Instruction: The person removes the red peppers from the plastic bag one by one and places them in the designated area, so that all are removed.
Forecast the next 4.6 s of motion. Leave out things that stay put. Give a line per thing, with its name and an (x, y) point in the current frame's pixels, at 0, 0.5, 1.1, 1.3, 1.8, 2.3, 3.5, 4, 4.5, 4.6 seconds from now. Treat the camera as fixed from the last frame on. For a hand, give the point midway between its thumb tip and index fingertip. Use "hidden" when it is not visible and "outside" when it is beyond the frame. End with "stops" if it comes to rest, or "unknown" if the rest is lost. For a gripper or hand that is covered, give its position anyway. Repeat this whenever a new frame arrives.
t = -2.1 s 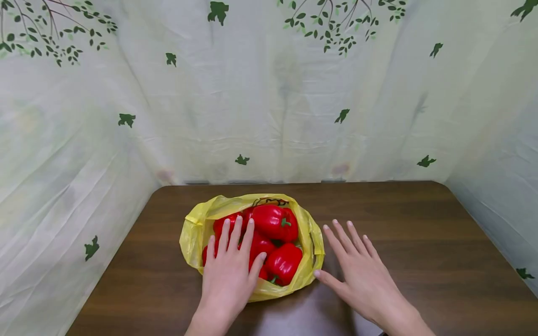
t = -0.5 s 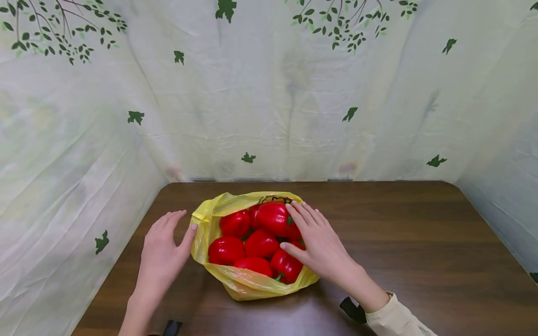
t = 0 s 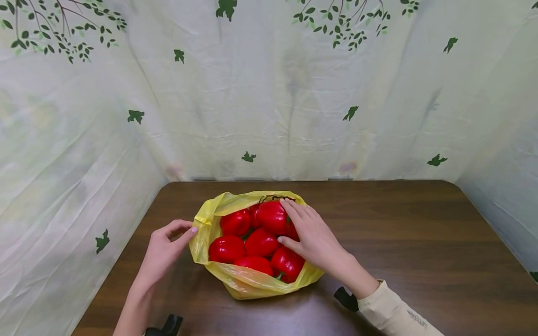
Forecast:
red bell pepper: (274, 217) (275, 218) (290, 215) (297, 216) (316, 218) (334, 212) (341, 204) stops
right hand: (272, 221) (273, 220) (290, 219) (296, 218) (313, 220) (328, 213) (331, 202) stops

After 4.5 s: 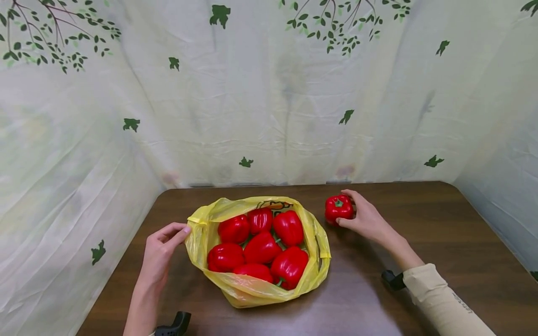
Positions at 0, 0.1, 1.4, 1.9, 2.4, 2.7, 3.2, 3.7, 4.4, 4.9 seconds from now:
red bell pepper: (290, 267) (290, 267) (290, 267) (290, 267) (290, 267) (290, 267) (290, 270) (291, 271) (295, 250) (316, 237)
right hand: (331, 205) (332, 205) (313, 221) (295, 244) (280, 263) (281, 269) (280, 273) (279, 274) (291, 251) (311, 239)

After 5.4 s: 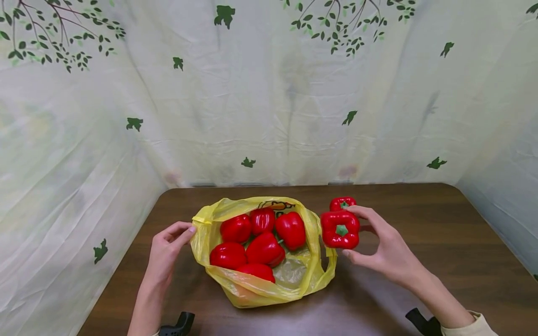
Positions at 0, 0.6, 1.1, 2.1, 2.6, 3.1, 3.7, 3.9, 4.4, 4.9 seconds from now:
red bell pepper: (340, 230) (371, 219) (384, 211) (377, 213) (375, 214) stops
right hand: (336, 232) (368, 221) (380, 211) (374, 211) (372, 210) (370, 208) (371, 205) (369, 204) (343, 213) (312, 221)

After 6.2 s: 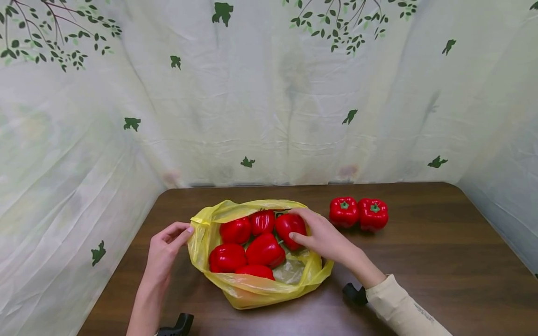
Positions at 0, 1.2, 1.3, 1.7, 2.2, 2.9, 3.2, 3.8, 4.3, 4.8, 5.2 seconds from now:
red bell pepper: (290, 230) (290, 229) (291, 228) (294, 230) (294, 229) (294, 229) (294, 230) (297, 231) (309, 229) (327, 227) (339, 231)
right hand: (281, 224) (280, 227) (281, 227) (284, 227) (283, 228) (284, 229) (283, 228) (289, 228) (302, 227) (322, 227) (333, 232)

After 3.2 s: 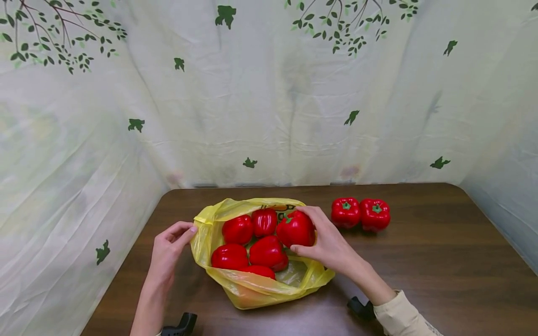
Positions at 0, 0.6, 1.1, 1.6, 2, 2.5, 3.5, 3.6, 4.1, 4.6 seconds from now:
red bell pepper: (296, 230) (299, 231) (311, 229) (329, 227) (340, 231) (353, 229) (405, 225) (409, 225) (415, 221) (414, 219)
right hand: (285, 228) (291, 228) (304, 227) (324, 227) (334, 232) (349, 231) (400, 226) (403, 226) (411, 220) (410, 218)

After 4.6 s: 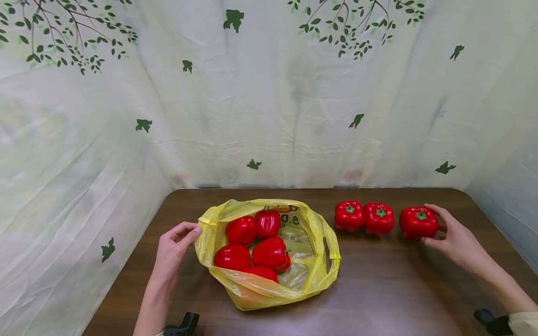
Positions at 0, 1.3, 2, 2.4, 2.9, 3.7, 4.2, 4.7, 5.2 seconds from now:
right hand: (415, 222) (406, 215) (373, 207) (343, 216) (311, 226) (272, 252) (267, 253) (270, 253) (273, 251)

